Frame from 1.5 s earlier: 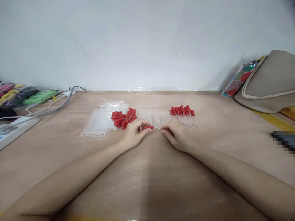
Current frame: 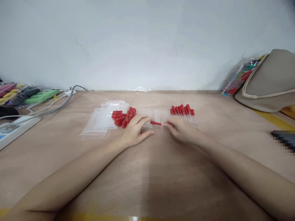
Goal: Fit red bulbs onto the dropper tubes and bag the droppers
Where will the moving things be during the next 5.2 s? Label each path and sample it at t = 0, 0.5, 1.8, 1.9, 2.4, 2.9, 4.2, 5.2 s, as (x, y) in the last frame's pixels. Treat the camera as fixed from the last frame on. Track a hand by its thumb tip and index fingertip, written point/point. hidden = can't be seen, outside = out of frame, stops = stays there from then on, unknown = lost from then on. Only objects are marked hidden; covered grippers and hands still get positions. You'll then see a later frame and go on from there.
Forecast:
red rubber bulb: (156, 123) (185, 108) hidden hidden hidden hidden hidden hidden
clear dropper tube: (165, 125) (190, 117) hidden hidden hidden hidden hidden hidden
red rubber bulb: hidden hidden (126, 114) (126, 113) (147, 132) (150, 130) (152, 130) (184, 100)
clear dropper tube: hidden hidden (170, 116) (173, 110) (168, 123) (162, 132) (162, 131) (191, 112)
left hand: (153, 132)/(153, 119) (150, 131)/(151, 129) (129, 113)/(127, 114) (130, 112)/(129, 112) (145, 135)/(147, 131) (152, 131)/(150, 131) (156, 132)/(156, 132) (152, 129)/(153, 126)
right hand: (165, 124)/(165, 128) (185, 111)/(191, 116) (172, 114)/(174, 118) (173, 110)/(174, 114) (173, 127)/(167, 123) (167, 134)/(163, 133) (163, 131)/(162, 134) (186, 108)/(189, 112)

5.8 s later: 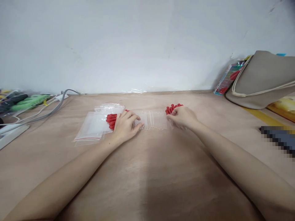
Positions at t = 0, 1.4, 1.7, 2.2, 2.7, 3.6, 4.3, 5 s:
red rubber bulb: hidden (129, 106) (141, 127) (146, 129) (148, 133) (148, 134) (188, 106) (186, 109)
clear dropper tube: hidden hidden (160, 122) (159, 128) (159, 132) (157, 134) (192, 114) (190, 119)
left hand: (143, 124)/(140, 122) (131, 110)/(134, 103) (146, 129)/(141, 128) (151, 132)/(149, 128) (153, 135)/(152, 134) (153, 136)/(152, 135) (149, 135)/(149, 133) (145, 125)/(140, 128)

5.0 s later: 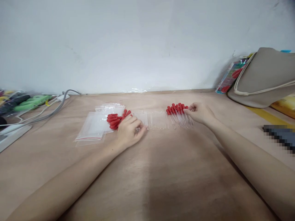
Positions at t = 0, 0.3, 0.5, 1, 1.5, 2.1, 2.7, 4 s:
red rubber bulb: hidden hidden (128, 113) (128, 107) (144, 129) (148, 128) (150, 132) (151, 131)
clear dropper tube: hidden hidden (166, 118) (166, 112) (163, 121) (159, 127) (158, 131) (159, 130)
left hand: (145, 125)/(140, 128) (128, 111)/(127, 110) (128, 113)/(127, 112) (129, 110)/(129, 107) (150, 129)/(146, 128) (152, 131)/(153, 127) (153, 133)/(154, 130) (155, 132)/(156, 130)
right hand: (184, 111)/(188, 113) (170, 118)/(172, 121) (170, 118)/(170, 119) (167, 114)/(168, 117) (168, 124)/(163, 121) (163, 129)/(159, 128) (164, 130)/(158, 130) (159, 131)/(155, 131)

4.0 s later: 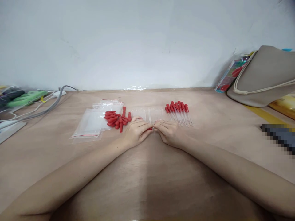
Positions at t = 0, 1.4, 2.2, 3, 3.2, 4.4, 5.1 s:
red rubber bulb: (149, 129) (149, 124) (169, 109) hidden hidden hidden hidden
clear dropper tube: (157, 128) (159, 125) (173, 119) hidden hidden hidden hidden
red rubber bulb: hidden hidden hidden hidden hidden (118, 100) (145, 121)
clear dropper tube: hidden hidden hidden hidden (163, 117) (159, 111) (161, 122)
left hand: (153, 130)/(154, 128) (149, 127)/(151, 119) (147, 126)/(148, 120) (141, 119)/(139, 116) (125, 106)/(122, 105) (118, 104)/(122, 103) (146, 123)/(147, 118)
right hand: (157, 129)/(154, 129) (157, 124)/(159, 126) (170, 109)/(173, 113) (166, 115)/(167, 117) (164, 115)/(166, 117) (161, 114)/(158, 109) (165, 124)/(161, 121)

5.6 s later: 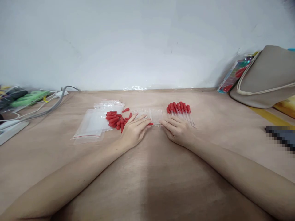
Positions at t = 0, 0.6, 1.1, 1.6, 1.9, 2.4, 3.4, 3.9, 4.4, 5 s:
red rubber bulb: (149, 124) (149, 127) (150, 130) (150, 130) (149, 127) (148, 126) (149, 129) (146, 128) (146, 128) (174, 97)
clear dropper tube: (159, 124) (158, 127) (158, 129) (159, 130) (158, 128) (158, 126) (157, 129) (158, 127) (157, 128) (179, 108)
left hand: (148, 126)/(153, 122) (152, 128)/(153, 128) (152, 131)/(154, 130) (153, 132)/(154, 129) (151, 128)/(151, 127) (152, 127)/(151, 126) (154, 131)/(154, 129) (151, 130)/(150, 128) (151, 131)/(151, 128) (147, 128)/(148, 120)
right hand: (164, 126)/(159, 124) (164, 129)/(156, 128) (165, 130)/(157, 129) (161, 131)/(160, 131) (159, 130)/(161, 131) (160, 128)/(159, 127) (157, 131)/(156, 130) (162, 129)/(160, 128) (161, 129)/(158, 128) (177, 109)/(176, 109)

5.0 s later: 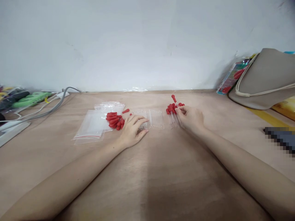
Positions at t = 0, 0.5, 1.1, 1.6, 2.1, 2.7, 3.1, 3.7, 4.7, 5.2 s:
red rubber bulb: (174, 98) (170, 106) (165, 112) stops
clear dropper tube: (179, 109) (172, 116) (166, 122) hidden hidden hidden hidden hidden hidden hidden
red rubber bulb: (126, 111) (126, 111) (126, 111) (127, 110) (127, 109) (140, 121) (145, 124) (147, 126) (147, 130) (146, 127)
clear dropper tube: hidden hidden hidden hidden (161, 118) (165, 118) (158, 125) (156, 127) (156, 130) (156, 126)
left hand: (147, 129)/(148, 121) (147, 129)/(148, 126) (147, 130)/(148, 127) (136, 116)/(135, 115) (126, 111)/(129, 110) (142, 122)/(142, 122) (147, 126)/(148, 122) (148, 127)/(149, 128) (151, 131)/(150, 131) (150, 129)/(149, 126)
right hand: (176, 110)/(176, 111) (172, 113)/(171, 113) (172, 116)/(174, 113) (166, 118)/(167, 120) (165, 117)/(165, 119) (169, 121)/(164, 116) (162, 128)/(160, 128) (160, 130)/(157, 130) (161, 131)/(157, 131) (159, 129)/(157, 127)

